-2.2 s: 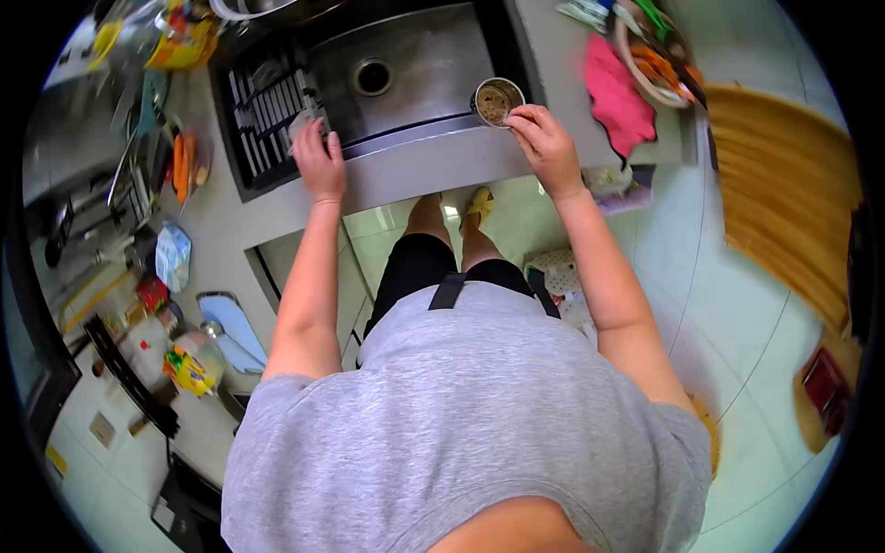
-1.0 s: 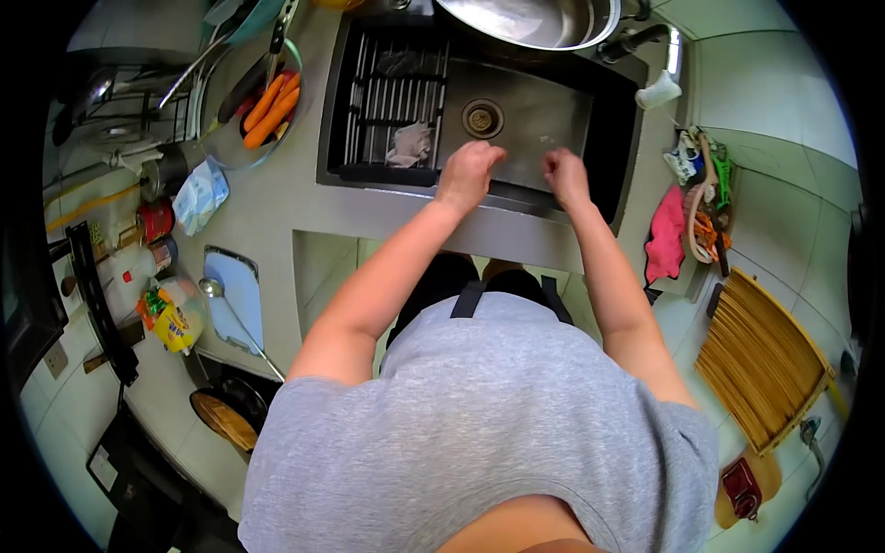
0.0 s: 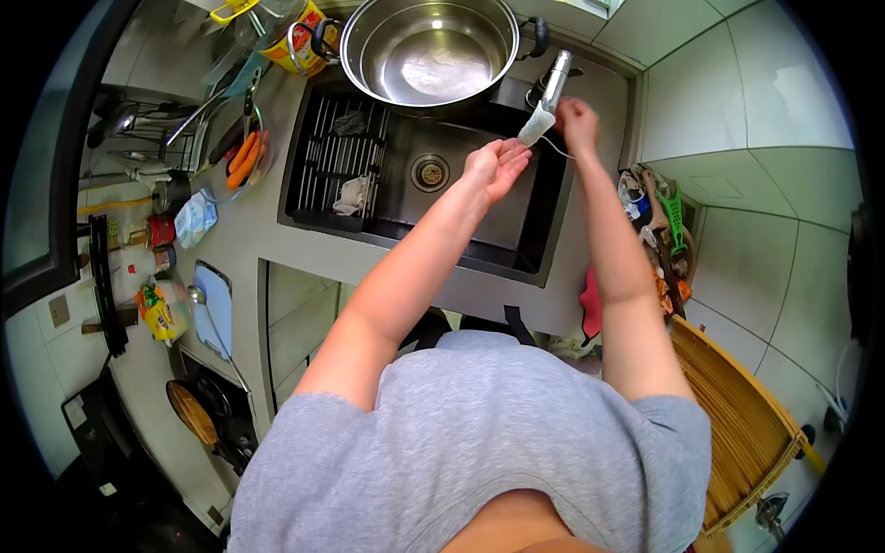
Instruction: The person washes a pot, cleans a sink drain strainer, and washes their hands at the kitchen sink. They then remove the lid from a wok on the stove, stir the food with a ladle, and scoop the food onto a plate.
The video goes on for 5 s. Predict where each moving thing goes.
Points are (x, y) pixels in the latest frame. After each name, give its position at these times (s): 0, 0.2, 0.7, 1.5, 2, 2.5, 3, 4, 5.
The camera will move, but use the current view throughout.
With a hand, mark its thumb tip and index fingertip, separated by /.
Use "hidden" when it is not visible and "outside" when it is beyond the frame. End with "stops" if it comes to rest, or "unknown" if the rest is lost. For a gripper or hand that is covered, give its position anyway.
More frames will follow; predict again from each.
long metal ladle: (217, 336) (217, 336) (217, 336) (217, 336) (217, 336) (217, 336) (217, 336) (219, 338) (217, 390)
left hand: (498, 142)/(515, 143) (496, 145)/(508, 140) (499, 166)/(495, 163) (500, 224)/(486, 180) (507, 282)/(553, 201) (502, 296)/(502, 209) (307, 394)/(304, 389) (231, 476)/(227, 472) (188, 422)/(187, 419)
right hand: (560, 104)/(555, 105) (518, 143)/(508, 142) (576, 73)/(572, 60) (508, 220)/(496, 184) (644, 294)/(595, 247) (513, 282)/(486, 208) (373, 263)/(360, 248) (231, 375)/(240, 370) (231, 423)/(231, 423)

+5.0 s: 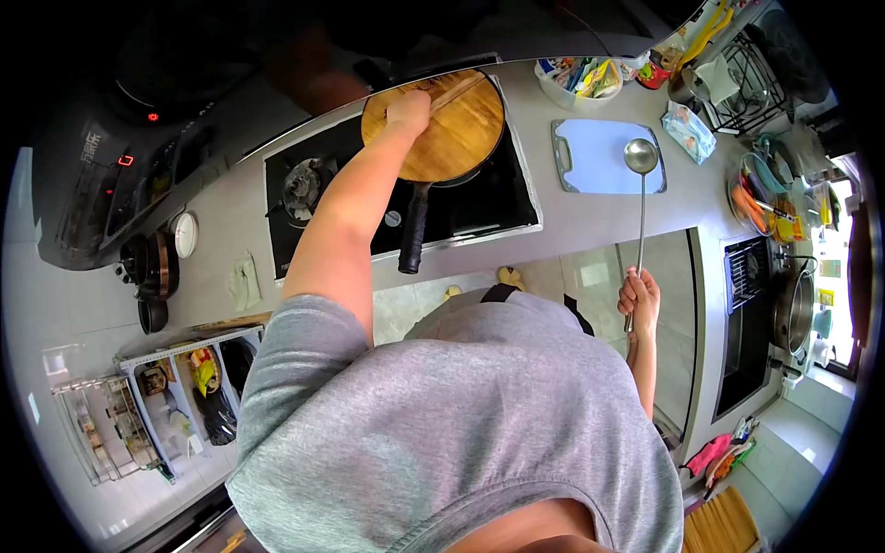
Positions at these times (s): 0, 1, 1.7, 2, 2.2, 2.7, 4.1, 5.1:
long metal ladle: (642, 228) (508, 186) (497, 166) (486, 140) (485, 153) (463, 161) (477, 109) (524, 150)
round wooden wok lid: (433, 124) (231, 279) (245, 310) (247, 306) (249, 308) (252, 319) (257, 316) (264, 305)
carrot and meat stir-fry: hidden (408, 148) (393, 149) (398, 147) (394, 152) (391, 154) (410, 142) (391, 171)
left hand: (420, 114)/(420, 110) (235, 284)/(237, 279) (246, 313)/(249, 305) (249, 310)/(250, 303) (251, 312)/(252, 304) (252, 322)/(254, 314) (261, 319)/(260, 310) (267, 309)/(267, 300)
right hand: (635, 272)/(630, 272) (575, 226)/(560, 204) (514, 204)/(507, 184) (520, 202)/(518, 183) (513, 208)/(512, 193) (494, 200)/(487, 192) (506, 141)/(506, 135) (593, 165)/(570, 148)

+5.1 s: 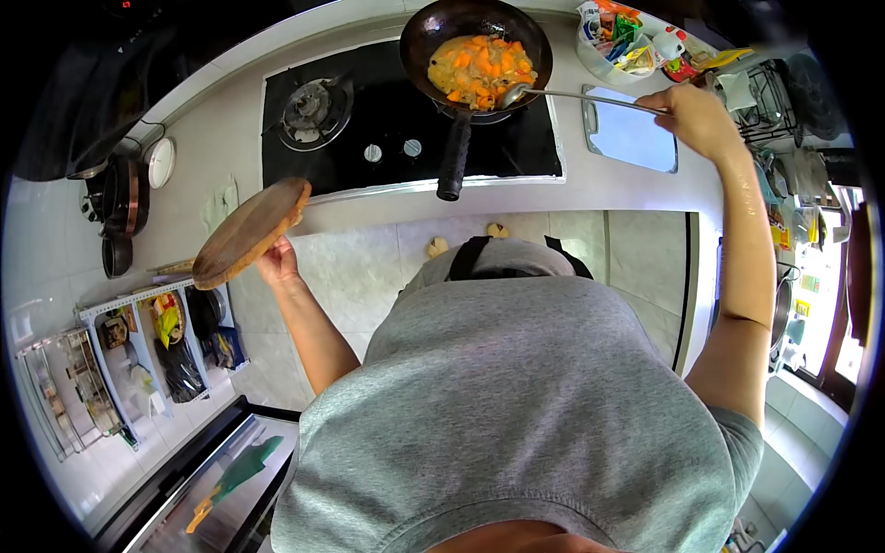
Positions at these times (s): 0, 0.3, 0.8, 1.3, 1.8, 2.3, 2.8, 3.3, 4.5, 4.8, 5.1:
long metal ladle: (586, 97) (546, 99) (550, 91) (511, 111) (527, 119) (535, 122) (530, 120) (519, 113) (555, 70) (553, 78) (531, 78)
right hand: (667, 123)/(647, 103) (604, 132)/(591, 115) (595, 146)/(590, 127) (572, 161)/(565, 142) (591, 178)/(586, 159) (603, 179)/(595, 158) (597, 174)/(590, 155) (595, 161)/(578, 138) (595, 124)/(586, 105) (592, 135)/(584, 109) (578, 125)/(561, 101)

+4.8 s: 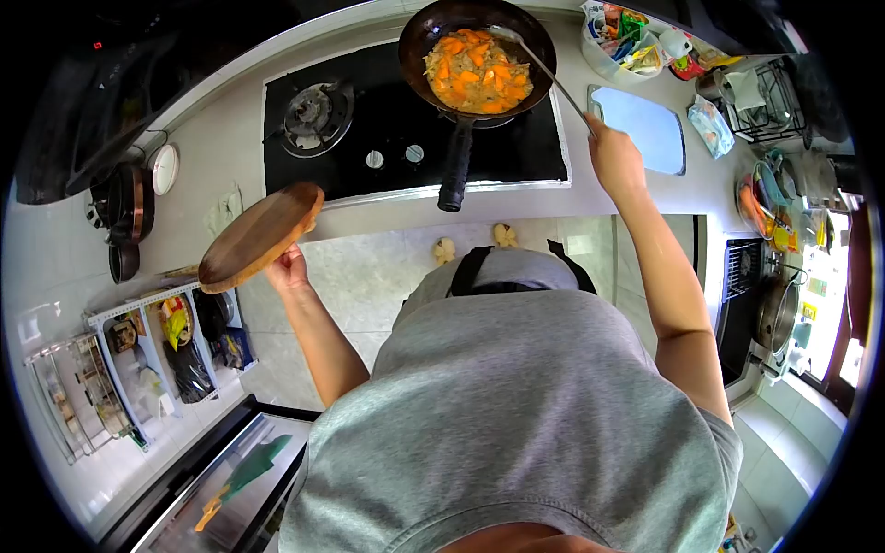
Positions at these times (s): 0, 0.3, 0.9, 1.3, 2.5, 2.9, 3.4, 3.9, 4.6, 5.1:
long metal ladle: (556, 83) (533, 82) (523, 71) (558, 85) (663, 185) (672, 195) (652, 173) (635, 154) (626, 156) (625, 155)
round wooden wok lid: (261, 236) (262, 227) (256, 175) (265, 151) (470, 55) (471, 58) (486, 59) (475, 55) stops
left hand: (265, 242)/(266, 232) (263, 233)/(265, 223) (261, 187)/(261, 179) (266, 163)/(269, 156) (473, 43)/(469, 40) (474, 51)/(470, 48) (483, 29)/(464, 12) (390, 161)/(387, 159) (413, 156)/(415, 154) (412, 156)/(414, 156)
right hand: (596, 142)/(589, 115) (582, 131)/(564, 106) (573, 120)/(557, 96) (600, 144)/(590, 120) (649, 247)/(649, 230) (656, 249)/(654, 235) (638, 211)/(637, 200) (617, 192)/(619, 182) (607, 202)/(624, 187) (619, 220)/(636, 208)

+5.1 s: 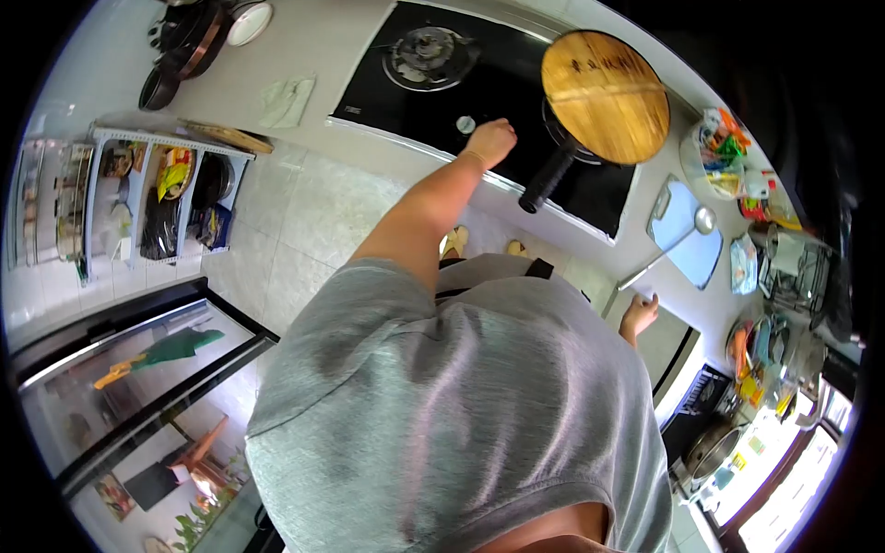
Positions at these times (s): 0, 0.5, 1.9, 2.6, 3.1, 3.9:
pale green dishcloth: (286, 102) (286, 102) (286, 102) (280, 96) (280, 218) (369, 418)
left hand: (505, 143)/(505, 143) (458, 146)/(459, 130) (193, 296)/(191, 291) (165, 220)/(167, 217) (195, 159)/(198, 157) (353, 319)/(361, 321)
right hand: (637, 297)/(655, 295) (619, 311)/(638, 308) (300, 141)/(306, 135) (282, 103)/(294, 97) (278, 239)/(288, 239) (362, 414)/(369, 421)

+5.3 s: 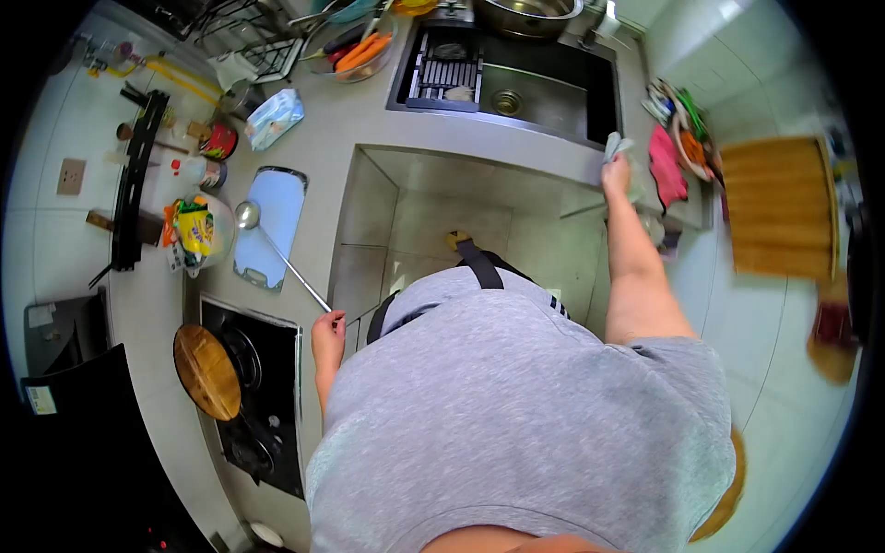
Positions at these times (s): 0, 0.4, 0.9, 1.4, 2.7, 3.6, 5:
pale green dishcloth: (615, 155) (442, 114) (381, 102) (364, 152) hidden hidden hidden
white plate with pink rim: (267, 534) (267, 534) (267, 534) (267, 534) (267, 534) (267, 534) (381, 537)
left hand: (343, 321)/(343, 315) (353, 302)/(351, 295) (363, 342)/(359, 337) (393, 454)/(390, 452) (464, 546)/(471, 552) outside outside
right hand: (610, 162)/(612, 157) (429, 132)/(426, 122) (361, 100)/(371, 91) (371, 264)/(369, 261) (367, 551)/(369, 551) (280, 539)/(284, 536) outside

